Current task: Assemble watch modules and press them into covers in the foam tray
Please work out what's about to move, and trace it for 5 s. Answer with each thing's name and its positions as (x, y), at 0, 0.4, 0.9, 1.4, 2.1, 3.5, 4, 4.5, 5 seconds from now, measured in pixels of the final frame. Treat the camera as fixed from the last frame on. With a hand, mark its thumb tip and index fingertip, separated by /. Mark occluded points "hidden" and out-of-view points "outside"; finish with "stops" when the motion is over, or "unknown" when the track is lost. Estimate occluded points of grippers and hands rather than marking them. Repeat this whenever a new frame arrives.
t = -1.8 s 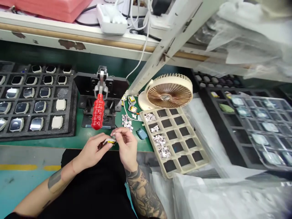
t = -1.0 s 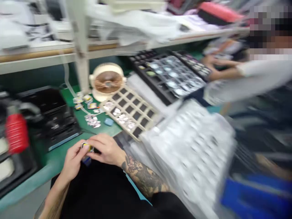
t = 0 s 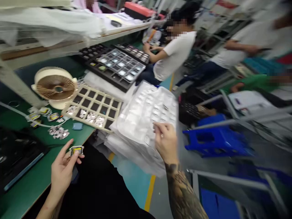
watch module with yellow battery: (77, 150) (24, 164) outside outside outside outside hidden hidden hidden
white watch back cover: (156, 127) (56, 149) (32, 171) (26, 177) (4, 200) hidden hidden hidden hidden
watch module with yellow battery: outside outside outside outside outside outside outside outside (2, 186)
left hand: (80, 150)/(75, 142) (48, 159)/(47, 149) (25, 176)/(30, 163) (28, 184)/(27, 172) (12, 200)/(7, 197) outside outside outside outside
right hand: (156, 129)/(152, 124) (64, 150)/(53, 147) (42, 169)/(31, 163) (29, 173)/(24, 175) outside outside outside (63, 144)/(55, 143) (55, 147)/(48, 148)

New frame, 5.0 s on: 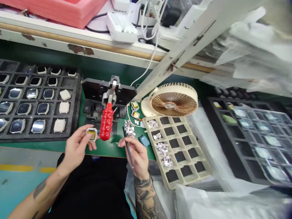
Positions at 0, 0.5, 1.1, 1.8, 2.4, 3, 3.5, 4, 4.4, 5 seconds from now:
watch module with yellow battery: (92, 134) (100, 136) (99, 136) (101, 137) (103, 140) (104, 140) (102, 139) (101, 140) (102, 141) (104, 147)
black tweezers: (128, 149) (121, 145) (117, 147) (153, 113) (120, 130) (119, 133) stops
left hand: (91, 134)/(92, 127) (103, 138)/(104, 130) (102, 138)/(103, 130) (101, 137)/(100, 129) (104, 141)/(101, 136) (103, 141)/(102, 135) (103, 141)/(102, 135) (102, 142)/(101, 133) (102, 143)/(100, 133) (106, 148)/(109, 146)
right hand: (129, 147)/(124, 141) (111, 143)/(110, 140) (113, 145)/(111, 142) (144, 112)/(141, 114) (124, 137)/(119, 131) (163, 138)/(159, 135) (161, 136)/(158, 135) (161, 136)/(156, 133) (163, 135)/(157, 134) (110, 137)/(108, 137)

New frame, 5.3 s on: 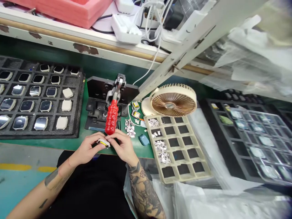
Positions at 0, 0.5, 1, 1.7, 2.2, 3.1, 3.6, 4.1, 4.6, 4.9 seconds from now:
red toggle press handle: (112, 118) (112, 118) (112, 118) (112, 118) (112, 118) (112, 118) (112, 118) (112, 118) (123, 126) (150, 46)
watch module with yellow battery: (104, 143) (107, 140) (102, 140) (134, 164) (156, 181) (88, 148) (89, 145) (91, 142) (90, 141) (78, 142)
white watch back cover: hidden hidden hidden hidden outside (99, 141) (101, 141) (102, 140) (100, 138) (93, 141)
right hand: (108, 138)/(104, 137) (116, 135)/(112, 134) (104, 144)/(103, 135) (184, 198)/(207, 192) outside (99, 147)/(100, 139) (107, 140)/(102, 136) (106, 140)/(101, 138) (110, 127)/(96, 96) (114, 133)/(110, 120)

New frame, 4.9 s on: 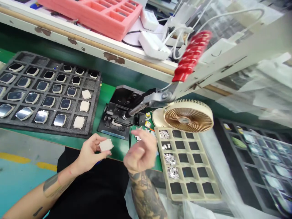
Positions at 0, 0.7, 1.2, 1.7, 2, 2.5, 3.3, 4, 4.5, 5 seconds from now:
red toggle press handle: (192, 57) (192, 57) (192, 57) (198, 69) (198, 102) (208, 81) (138, 129) (139, 126) stops
watch module with yellow battery: (117, 125) (125, 137) (124, 139) (86, 109) (82, 103) (113, 141) (90, 83) stops
watch module with yellow battery: (106, 145) (116, 135) (121, 127) (113, 127) (113, 127) hidden hidden hidden hidden hidden
white watch back cover: (106, 145) (113, 135) hidden hidden hidden hidden hidden hidden hidden hidden
watch module with yellow battery: (94, 75) (94, 75) (94, 75) (94, 75) (94, 75) (94, 75) (94, 75) (95, 90) (96, 107) (117, 148)
black tweezers: (130, 137) (130, 137) (130, 137) (130, 137) (130, 137) (130, 137) (131, 136) (131, 134) (145, 155) (142, 153)
left hand: (111, 152)/(106, 142) (112, 138)/(116, 130) (116, 142)/(123, 131) (87, 112)/(84, 106) (84, 108)/(89, 103) (113, 138)/(118, 127) (90, 82)/(92, 81) (99, 73)/(95, 69) (99, 103)/(99, 99) (118, 151)/(120, 137)
right hand: (137, 141)/(136, 128) (128, 141)/(126, 130) (126, 145)/(125, 134) (222, 85)/(248, 27) (178, 99)/(218, 65) (218, 85)/(230, 36) (126, 127)/(130, 137) (133, 149)/(129, 141) (145, 157)/(144, 155) (140, 154)/(139, 150)

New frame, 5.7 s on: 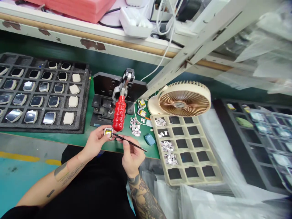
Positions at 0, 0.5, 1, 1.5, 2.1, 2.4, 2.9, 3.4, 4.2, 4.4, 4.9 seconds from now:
watch module with yellow battery: (108, 133) (110, 135) (108, 133) (109, 135) (112, 135) (112, 136) (115, 135) (113, 137) (113, 137) (114, 139) (116, 138)
black tweezers: (130, 143) (127, 140) (133, 140) (136, 137) (145, 87) (135, 122) (126, 127) stops
left hand: (113, 134)/(113, 128) (115, 136)/(114, 130) (113, 133)/(111, 127) (107, 128)/(112, 128) (115, 135)/(115, 132) (114, 137)/(114, 134) (115, 137)/(116, 131) (117, 140)/(116, 137) (116, 136)/(113, 141) (115, 138)/(113, 141) (118, 141)/(116, 129)
right hand: (124, 141)/(123, 137) (121, 138)/(120, 135) (128, 138)/(127, 135) (130, 135)/(129, 134) (145, 89)/(141, 87) (134, 126)/(131, 118) (167, 135)/(164, 130) (166, 132)/(163, 129) (115, 143)/(114, 133) (115, 144)/(113, 133) outside

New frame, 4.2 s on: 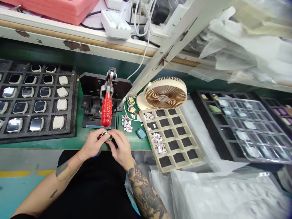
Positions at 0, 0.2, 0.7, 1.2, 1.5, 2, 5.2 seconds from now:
watch module with yellow battery: (106, 135) (107, 137) (107, 136) (117, 139) (115, 136) (108, 137) (96, 131)
white watch back cover: hidden hidden hidden outside outside (116, 138) (96, 130)
left hand: (109, 134)/(107, 140) (108, 136)/(107, 140) (111, 139)/(109, 128) (121, 146)/(116, 132) (120, 141)/(115, 130) (110, 142)/(111, 129) (97, 134)/(99, 127)
right hand: (109, 141)/(107, 131) (109, 143)/(106, 132) (229, 218)/(229, 206) outside outside (118, 143)/(116, 135) (101, 128)/(99, 119)

